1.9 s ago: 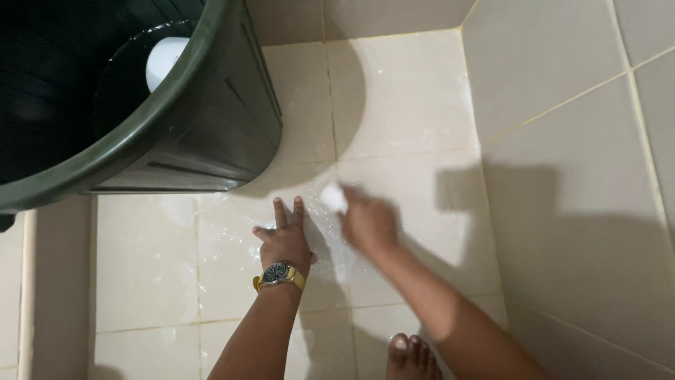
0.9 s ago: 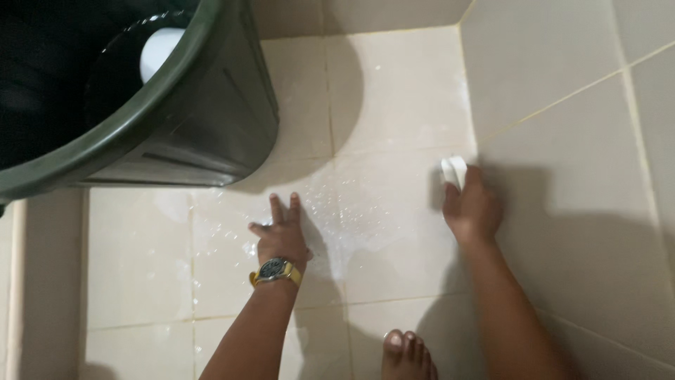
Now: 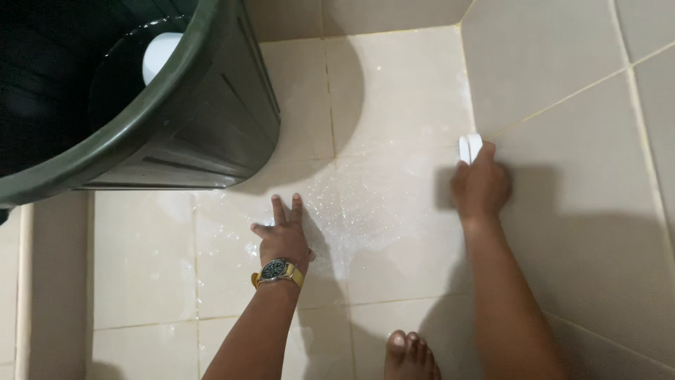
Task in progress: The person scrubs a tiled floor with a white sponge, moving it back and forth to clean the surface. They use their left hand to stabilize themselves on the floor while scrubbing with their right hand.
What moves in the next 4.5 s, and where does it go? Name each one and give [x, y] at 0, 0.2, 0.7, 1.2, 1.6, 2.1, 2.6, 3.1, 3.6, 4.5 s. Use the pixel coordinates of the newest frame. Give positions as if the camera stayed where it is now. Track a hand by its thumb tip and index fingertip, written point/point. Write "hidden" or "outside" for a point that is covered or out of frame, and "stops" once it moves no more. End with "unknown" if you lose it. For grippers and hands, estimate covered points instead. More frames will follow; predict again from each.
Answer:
white scrubbing sponge: [470, 149] [471, 173] [456, 144] [398, 202] [382, 152] [341, 182] [329, 246] [336, 184] [325, 177] [338, 200]
right hand: [466, 165]/[480, 153] [465, 193]/[482, 181] [450, 157]/[465, 151] [400, 218]/[409, 203] [383, 170]/[394, 157] [347, 197]/[351, 178] [337, 263]/[336, 244] [342, 201]/[346, 179] [336, 194]/[336, 178] [344, 214]/[344, 188]

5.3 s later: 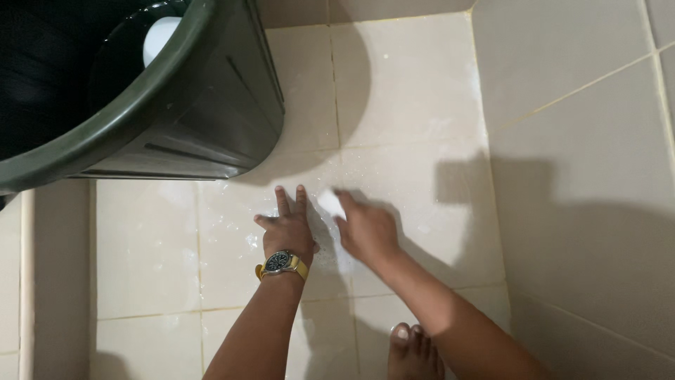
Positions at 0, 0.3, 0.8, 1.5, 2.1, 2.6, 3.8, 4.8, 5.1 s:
white scrubbing sponge: [332, 204] [424, 169] [344, 198] [339, 185] [406, 148] [392, 198] [396, 155] [332, 198] [418, 170]
right hand: [339, 218]/[336, 195] [424, 188]/[441, 170] [352, 212]/[350, 191] [347, 199]/[349, 177] [407, 164]/[419, 144] [394, 215]/[405, 192] [398, 171]/[409, 151] [338, 211]/[339, 187] [416, 186]/[431, 169]

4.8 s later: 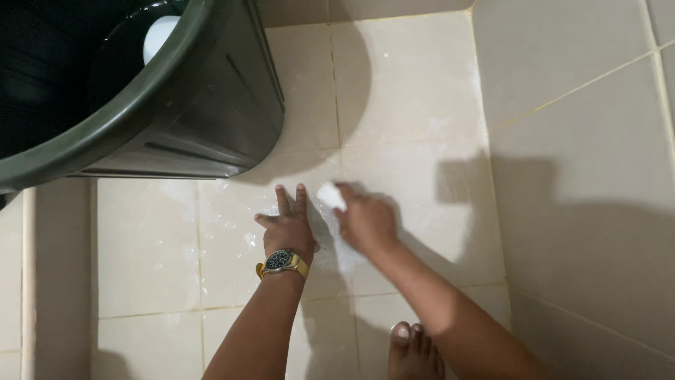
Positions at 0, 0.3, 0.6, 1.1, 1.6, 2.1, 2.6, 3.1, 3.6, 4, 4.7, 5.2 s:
white scrubbing sponge: [331, 196] [417, 168] [409, 169] [374, 191] [353, 188] [429, 165] [328, 209] [401, 173] [375, 179] [380, 172] [419, 170] [436, 183]
right hand: [336, 210]/[338, 186] [414, 184]/[430, 167] [406, 182]/[425, 166] [377, 205]/[389, 184] [358, 204]/[362, 181] [428, 178]/[443, 165] [333, 224]/[333, 204] [401, 190]/[415, 170] [378, 193]/[391, 172] [382, 187]/[392, 168] [417, 184]/[433, 169] [432, 201]/[449, 184]

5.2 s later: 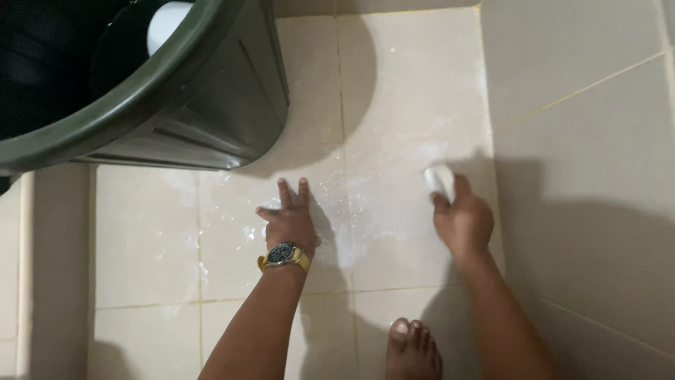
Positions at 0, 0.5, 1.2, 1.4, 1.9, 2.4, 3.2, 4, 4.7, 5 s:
white scrubbing sponge: [440, 180] [443, 175] [442, 144] [381, 203] [358, 150] [341, 178] [343, 169] [408, 137] [471, 151] [448, 146]
right hand: [436, 199]/[453, 182] [439, 190]/[454, 179] [436, 162]/[461, 142] [382, 220]/[394, 198] [361, 167]/[369, 150] [348, 196]/[351, 173] [350, 187]/[352, 165] [408, 155]/[422, 141] [469, 164]/[482, 155] [441, 162]/[460, 152]

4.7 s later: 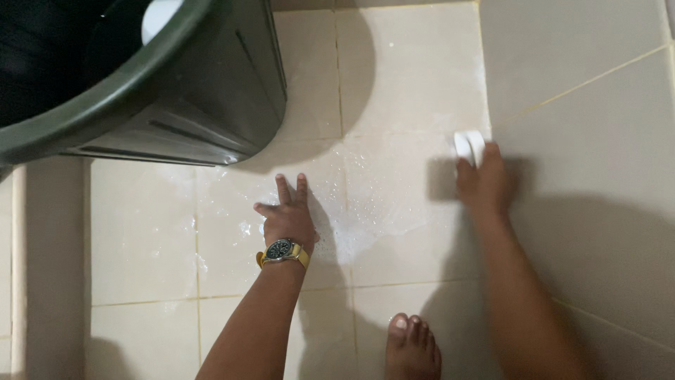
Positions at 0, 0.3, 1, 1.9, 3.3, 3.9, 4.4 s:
white scrubbing sponge: [469, 147] [446, 141] [338, 164] [385, 172] [413, 124] [477, 148] [359, 206]
right hand: [466, 159]/[480, 150] [439, 157]/[458, 147] [342, 181]/[345, 157] [385, 188]/[394, 170] [412, 140]/[424, 130] [471, 165]/[488, 161] [363, 222]/[368, 202]

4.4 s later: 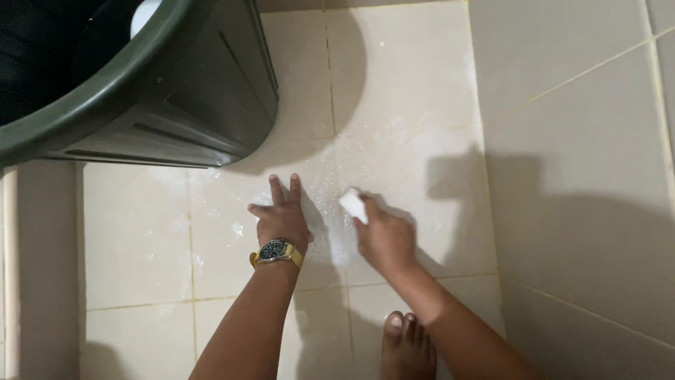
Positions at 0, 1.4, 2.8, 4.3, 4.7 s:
white scrubbing sponge: [353, 204] [329, 204] [334, 174] [343, 168] [346, 163]
right hand: [358, 220]/[362, 200] [335, 220]/[337, 193] [339, 187]/[342, 165] [347, 184]/[353, 163] [353, 180]/[359, 160]

